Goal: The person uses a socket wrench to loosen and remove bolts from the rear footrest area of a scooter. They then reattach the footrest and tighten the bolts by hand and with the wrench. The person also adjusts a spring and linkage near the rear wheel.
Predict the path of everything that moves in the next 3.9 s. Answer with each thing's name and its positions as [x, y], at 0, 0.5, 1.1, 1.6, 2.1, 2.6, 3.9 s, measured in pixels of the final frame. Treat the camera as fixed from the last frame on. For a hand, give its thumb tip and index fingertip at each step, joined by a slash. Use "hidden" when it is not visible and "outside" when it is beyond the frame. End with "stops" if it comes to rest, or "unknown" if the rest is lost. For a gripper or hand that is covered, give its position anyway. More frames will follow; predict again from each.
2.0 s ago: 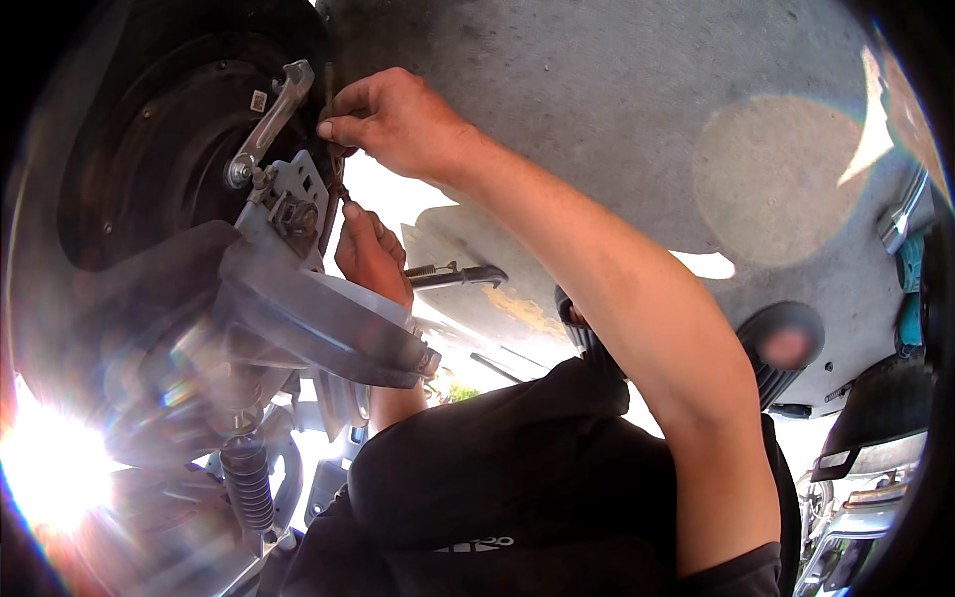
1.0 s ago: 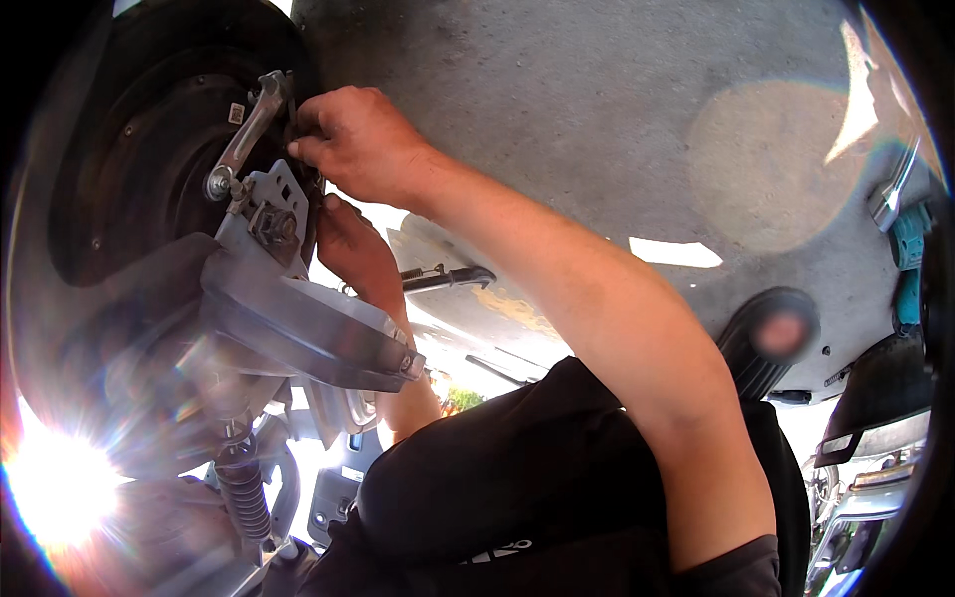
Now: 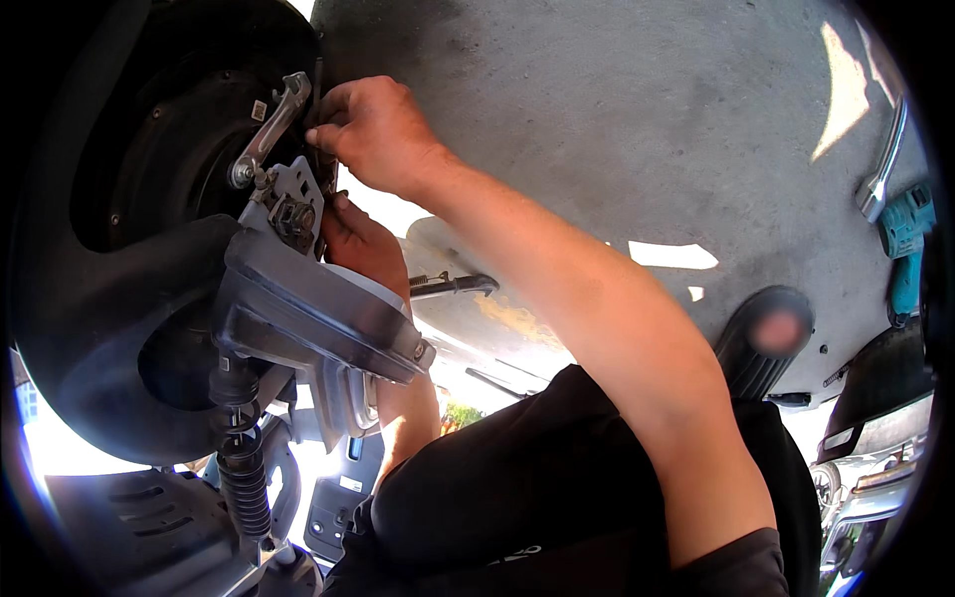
thin metal brake rod: [321, 152] [354, 91] hidden hidden hidden hidden hidden
small dark adjuster nut: hidden hidden [819, 340] [819, 340] [819, 340] [819, 340] [684, 94]
left hand: [343, 192]/[343, 186] [395, 239]/[373, 233] [380, 185]/[358, 175] [560, 262]/[552, 227] [565, 265]/[556, 229] [575, 277]/[574, 244] [558, 116]/[536, 79]
right hand: [323, 129]/[326, 121] [366, 106]/[361, 90] [863, 408]/[877, 384] [834, 419]/[836, 383] [813, 385]/[824, 381] [817, 359]/[823, 365] [685, 58]/[605, 36]

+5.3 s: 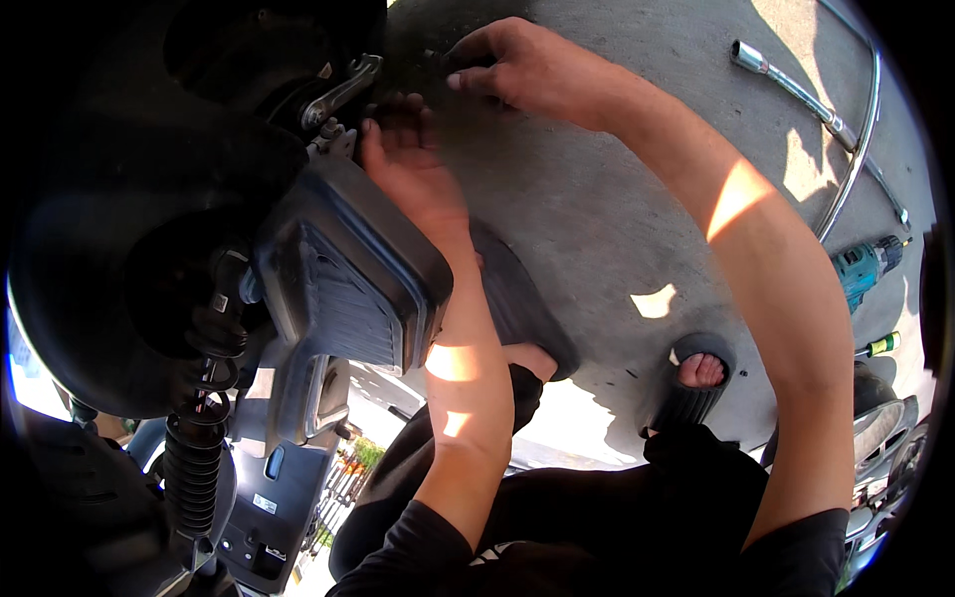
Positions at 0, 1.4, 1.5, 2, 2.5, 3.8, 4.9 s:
small coil spring: [439, 58] hidden hidden [405, 72] [420, 85] hidden hidden
left hand: [369, 121]/[381, 102] [336, 150]/[348, 128] [339, 151]/[350, 132] [376, 94]/[405, 71] [379, 95]/[397, 90] [366, 91]/[390, 78] [366, 94]/[394, 60]
right hand: [460, 66]/[453, 67] [385, 80]/[402, 87] [395, 70]/[405, 73] [405, 86]/[413, 82] [474, 56]/[449, 60] [593, 92]/[589, 78] [404, 67]/[399, 71]

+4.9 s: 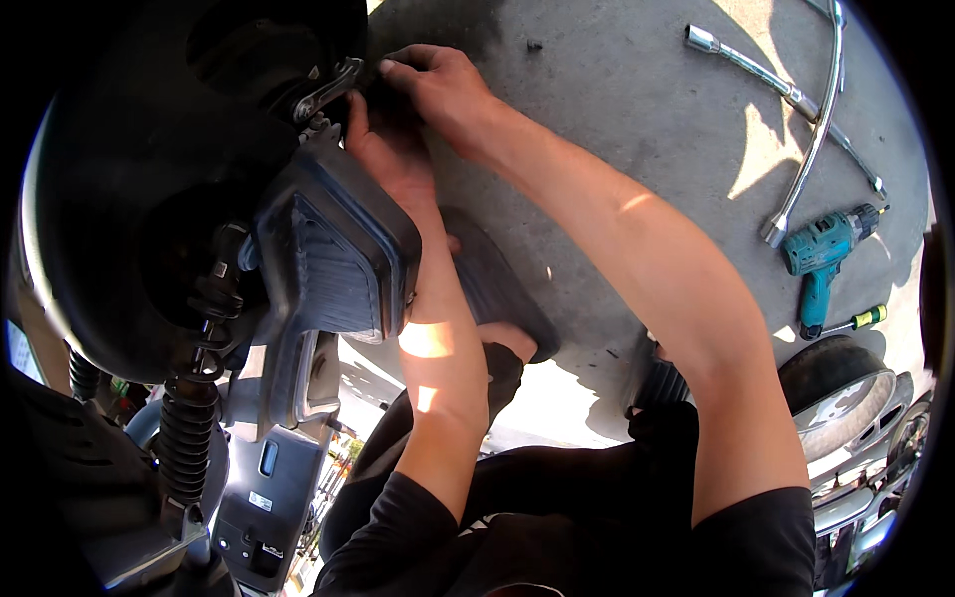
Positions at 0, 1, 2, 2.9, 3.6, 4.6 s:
thin metal brake rod: hidden hidden hidden [390, 99] hidden [382, 71]
left hand: [349, 94]/[374, 63] [361, 120]/[376, 93] [353, 128]/[379, 103] [369, 91]/[404, 79] [349, 122]/[365, 96] [344, 119]/[357, 98]
right hand: [383, 69]/[380, 73] [367, 91]/[382, 90] [366, 90]/[382, 92] [397, 83]/[404, 87] [367, 103]/[370, 88] [388, 72]/[386, 57]

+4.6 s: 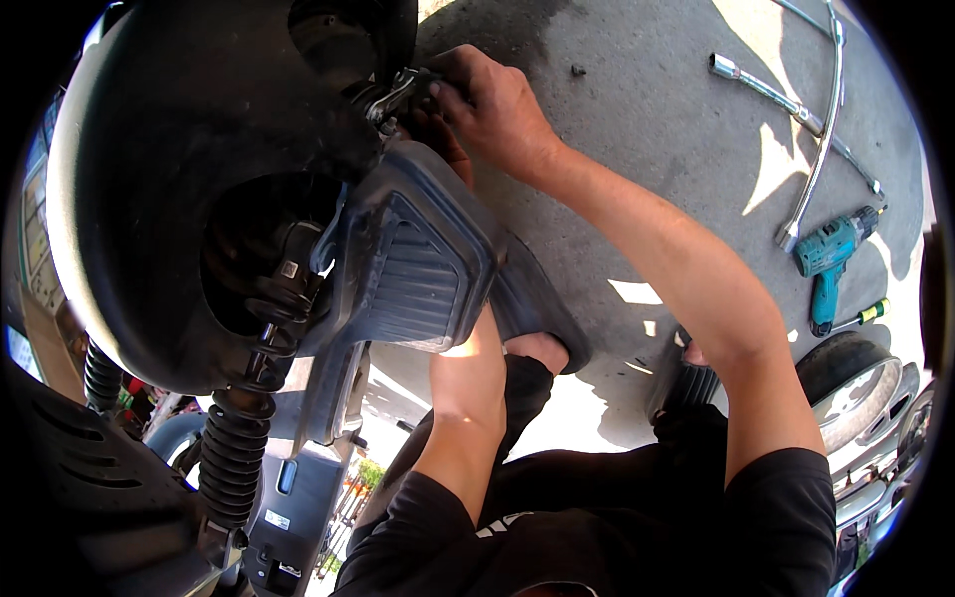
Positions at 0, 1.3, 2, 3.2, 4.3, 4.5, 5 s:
left hand: [383, 132]/[396, 113] [390, 132]/[395, 106] [396, 135]/[392, 112] [392, 126]/[391, 105] [404, 118]/[412, 97] [402, 119]/[410, 100] [425, 130]/[428, 100]
right hand: [440, 87]/[436, 72] [422, 90]/[443, 79] [430, 92]/[411, 69] stops

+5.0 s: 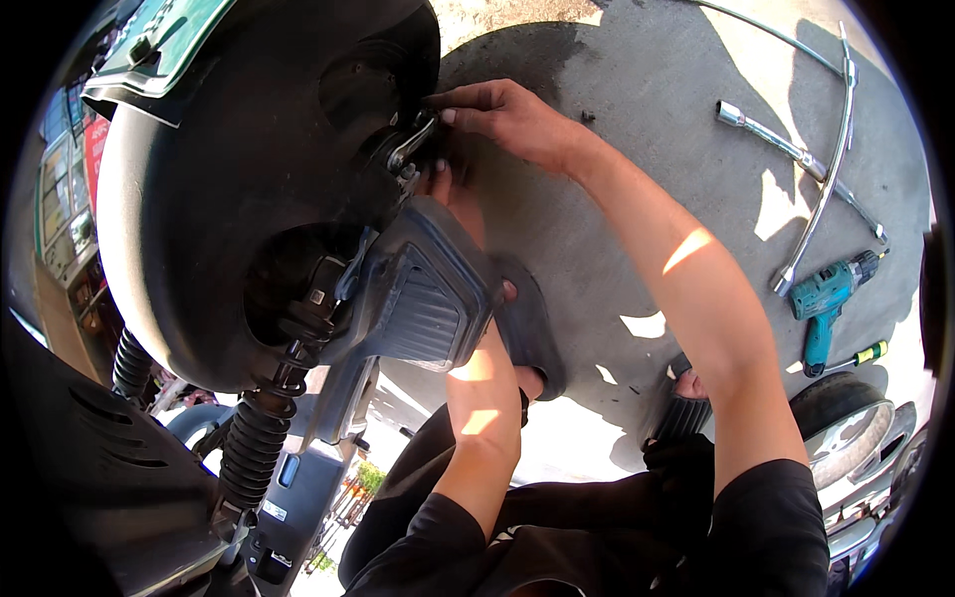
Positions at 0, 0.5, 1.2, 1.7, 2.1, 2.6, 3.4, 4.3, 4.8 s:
small dark adjuster nut: [586, 116] [586, 116] [586, 116] [586, 116] [586, 116] [586, 116] [586, 116] [500, 101] [448, 96]
silver brake lever arm: [413, 142] [413, 142] [395, 150] [410, 139] [406, 144] [398, 151] [402, 148] [408, 146] [412, 144]
left hand: [440, 162]/[445, 132] [423, 121]/[428, 100] [410, 126]/[416, 105] [413, 127]/[417, 105] [407, 125]/[417, 101] [396, 137]/[404, 119] [403, 131]/[410, 118] [412, 130]/[415, 108] [408, 133]/[421, 113]
right hand: [441, 115]/[426, 105] [442, 100]/[440, 95] [447, 128]/[438, 114] [414, 115]/[450, 107] [424, 115]/[446, 106] [412, 119]/[429, 113] [418, 112]/[432, 113] [582, 106]/[583, 97] [455, 92]/[445, 86]

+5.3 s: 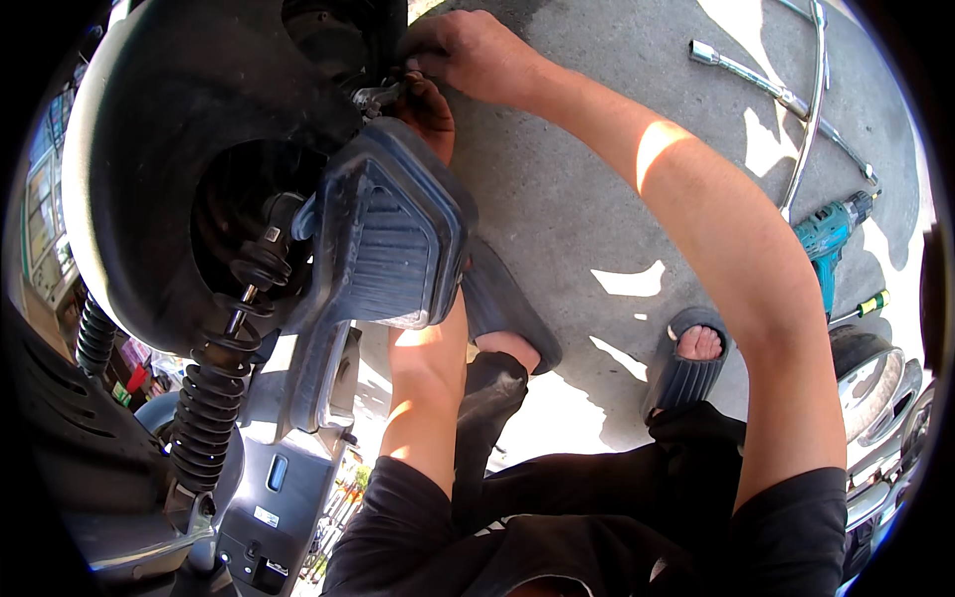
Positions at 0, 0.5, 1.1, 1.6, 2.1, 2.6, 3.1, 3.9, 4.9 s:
right hand: [415, 61]/[403, 52] [387, 50]/[418, 68] [391, 54]/[423, 75] [380, 63]/[410, 73] [382, 53]/[411, 70] [391, 66]/[415, 65] [390, 77]/[410, 70] [398, 79]/[395, 70] [402, 68]/[404, 64]

